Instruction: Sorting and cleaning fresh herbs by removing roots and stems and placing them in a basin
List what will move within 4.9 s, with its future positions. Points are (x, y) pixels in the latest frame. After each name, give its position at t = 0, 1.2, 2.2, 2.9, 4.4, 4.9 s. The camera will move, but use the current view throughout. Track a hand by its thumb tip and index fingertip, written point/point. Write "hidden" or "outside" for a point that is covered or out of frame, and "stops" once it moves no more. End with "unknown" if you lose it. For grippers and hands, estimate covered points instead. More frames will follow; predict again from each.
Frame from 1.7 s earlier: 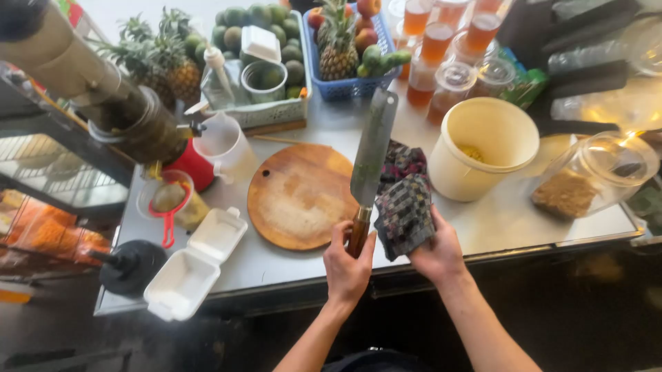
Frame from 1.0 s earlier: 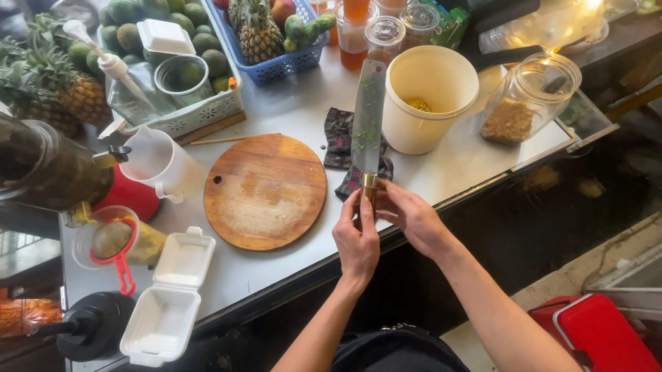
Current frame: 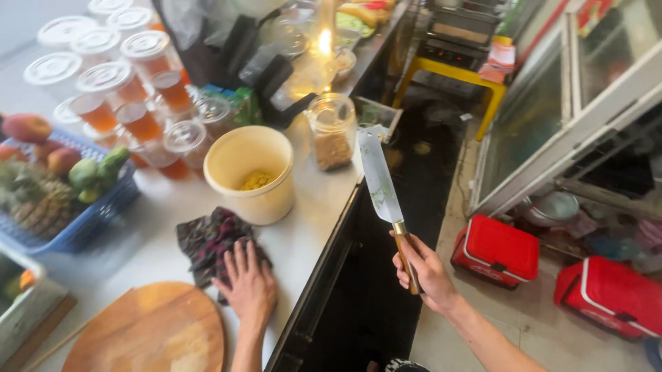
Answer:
large knife with wooden handle: (387, 202) (397, 182) (337, 139) hidden hidden hidden
dark checkered cloth: (215, 248) (243, 258) (243, 258) hidden hidden hidden
cream plastic bucket: (251, 174) (275, 163) (358, 78) hidden hidden hidden
left hand: (266, 263)/(249, 240) (295, 184)/(265, 181) (402, 89)/(404, 88) (356, 132)/(349, 143) unknown
right hand: (401, 244)/(388, 234) (432, 206)/(420, 196) (392, 171)/(392, 175) (455, 62)/(447, 66) (440, 58)/(439, 60) (431, 67)/(428, 68)

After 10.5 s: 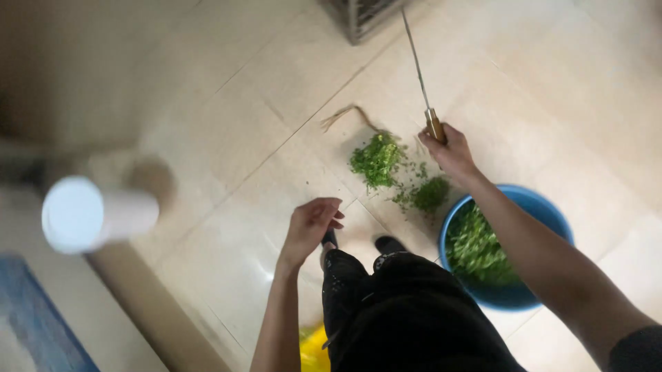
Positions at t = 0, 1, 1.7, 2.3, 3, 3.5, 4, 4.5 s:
large knife with wooden handle: (422, 83) (416, 230) (393, 198) stops
left hand: (339, 202)/(343, 204) (375, 158)/(366, 152) (376, 150)/(365, 139) stops
right hand: (420, 134)/(424, 134) (401, 264)/(401, 272) (400, 211)/(404, 205) (423, 170)/(425, 169) (431, 155)/(434, 150) (431, 161)/(431, 159) (426, 156)/(427, 154) unknown

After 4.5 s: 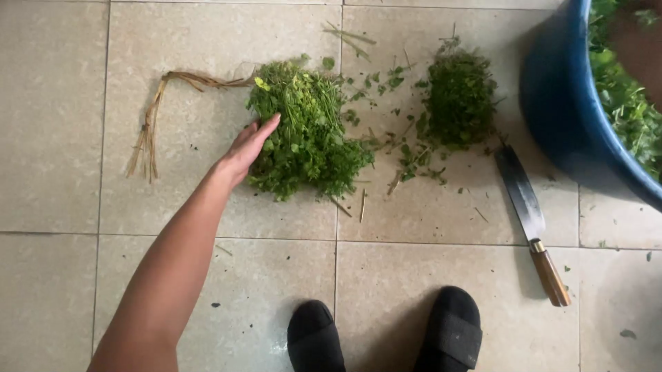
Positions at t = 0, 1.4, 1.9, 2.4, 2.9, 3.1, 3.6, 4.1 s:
bunch of fresh green herbs: (303, 131) (308, 106) (332, 102) (344, 107) (396, 111) (401, 114) (397, 129) (407, 125)
left hand: (283, 113)/(258, 123) (288, 118)/(281, 105) (295, 110)/(288, 91) (385, 118)/(339, 78) (399, 123)/(371, 91) (323, 81)/(328, 84) (354, 68)/(344, 75) (348, 109)/(358, 93)

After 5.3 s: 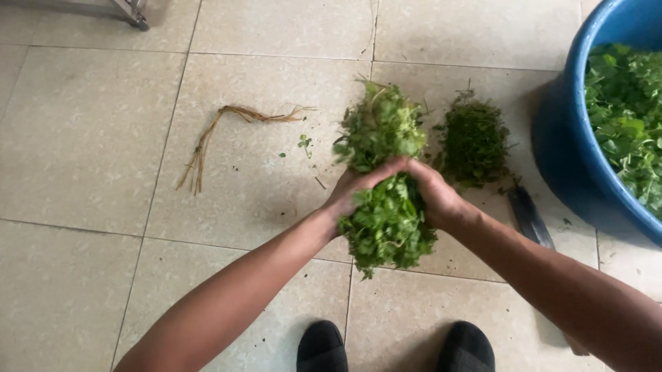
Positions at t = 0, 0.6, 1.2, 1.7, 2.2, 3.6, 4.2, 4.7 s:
bunch of fresh green herbs: (385, 176) (374, 196) (328, 189) (264, 188) (362, 179) (365, 191) (383, 180) (396, 183)
left hand: (394, 167)/(395, 163) (382, 197)/(385, 187) (350, 196)/(372, 185) (246, 174)/(295, 163) (354, 167)/(392, 172) (338, 179)/(351, 182) (403, 178)/(399, 183) (422, 187)/(409, 180)
right hand: (389, 153)/(383, 157) (411, 147)/(403, 162) (414, 188)/(394, 165) (398, 203)/(387, 184) (384, 196)/(388, 165) (445, 133)/(442, 138) (410, 183)/(419, 169) (418, 178)/(421, 179)

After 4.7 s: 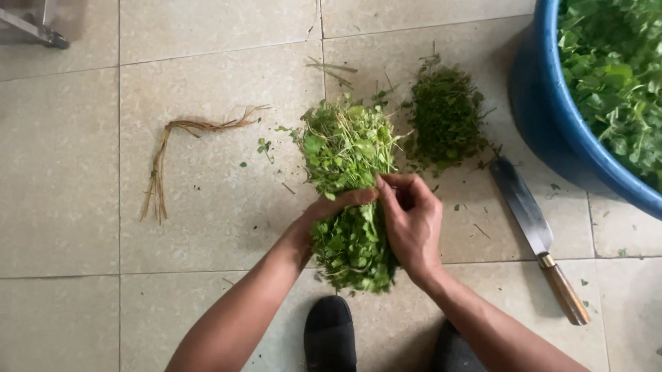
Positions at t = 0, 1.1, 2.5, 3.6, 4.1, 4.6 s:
large knife with wooden handle: (535, 229) (535, 229) (535, 229) (484, 145) (482, 132) (476, 147)
bunch of fresh green herbs: (352, 191) (388, 179) (424, 130) (418, 130) stops
left hand: (375, 198)/(368, 183) (415, 196)/(404, 177) (444, 150)/(416, 134) (431, 133)/(422, 114) (416, 128)/(419, 115) (427, 135)/(423, 123)
right hand: (375, 181)/(379, 180) (385, 167)/(398, 149) (443, 104)/(452, 102) (470, 203)/(486, 174) (471, 180)/(479, 174) (463, 183)/(470, 179)

